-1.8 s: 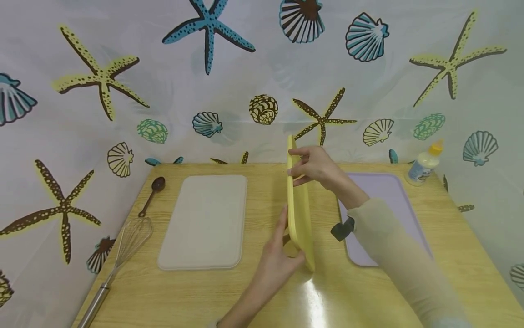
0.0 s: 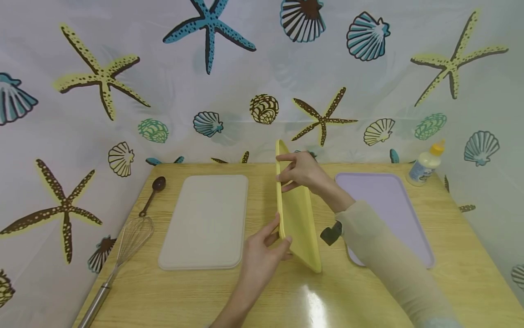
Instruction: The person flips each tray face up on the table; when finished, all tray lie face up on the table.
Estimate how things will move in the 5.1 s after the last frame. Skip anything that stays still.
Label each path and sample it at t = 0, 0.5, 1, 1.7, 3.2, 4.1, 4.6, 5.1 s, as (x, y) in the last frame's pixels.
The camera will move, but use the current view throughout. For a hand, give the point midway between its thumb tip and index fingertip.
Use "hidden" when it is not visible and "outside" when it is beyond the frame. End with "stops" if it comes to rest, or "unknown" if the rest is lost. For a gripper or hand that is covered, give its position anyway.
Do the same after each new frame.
left hand: (270, 219) (268, 219) (261, 221) (245, 219) (241, 233) stops
right hand: (261, 168) (261, 167) (286, 189) (297, 201) (312, 199) stops

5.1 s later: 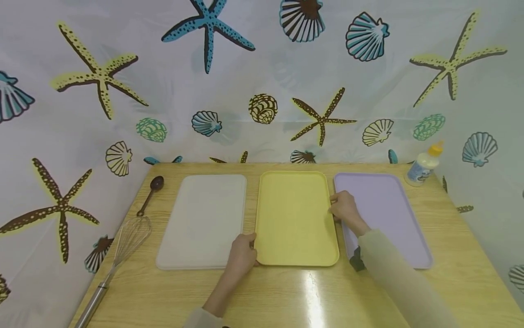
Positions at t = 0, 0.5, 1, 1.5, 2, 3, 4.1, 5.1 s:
left hand: (241, 235) (240, 238) (237, 232) (216, 220) (193, 212) (174, 214) unknown
right hand: (311, 200) (310, 200) (308, 200) (296, 196) (274, 199) (227, 205) (220, 212) (221, 209)

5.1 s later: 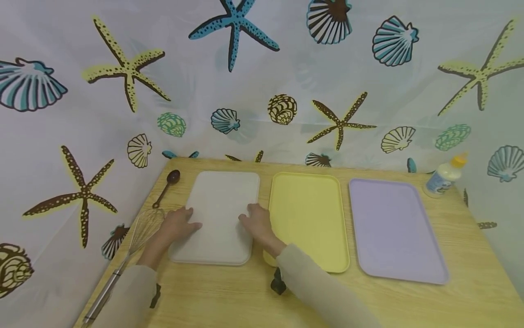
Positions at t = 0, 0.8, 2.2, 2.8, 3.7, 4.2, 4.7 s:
white tray: (219, 217) (217, 213) (221, 213) (223, 209) (223, 202) stops
right hand: (235, 206) (233, 198) (231, 192) (229, 186) (223, 173) (217, 172) (211, 170)

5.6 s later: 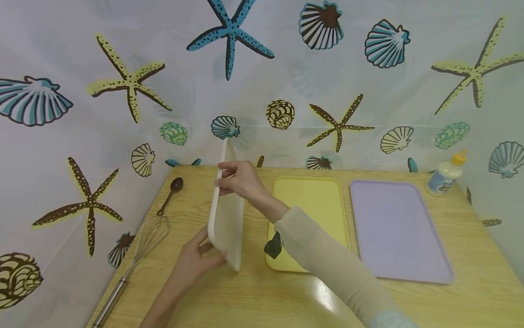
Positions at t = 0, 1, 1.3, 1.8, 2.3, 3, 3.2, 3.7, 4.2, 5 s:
white tray: (228, 208) (227, 207) (226, 208) (226, 206) (225, 205) (218, 209) (216, 210) (214, 220) (217, 218) (222, 219)
left hand: (214, 227) (203, 218) (200, 220) (197, 219) (189, 217) (171, 220) (167, 221) (165, 231) (167, 236) (174, 239)
right hand: (207, 173) (204, 172) (203, 173) (212, 167) (241, 184) (241, 202) (242, 204) (240, 212) (244, 204) (246, 202)

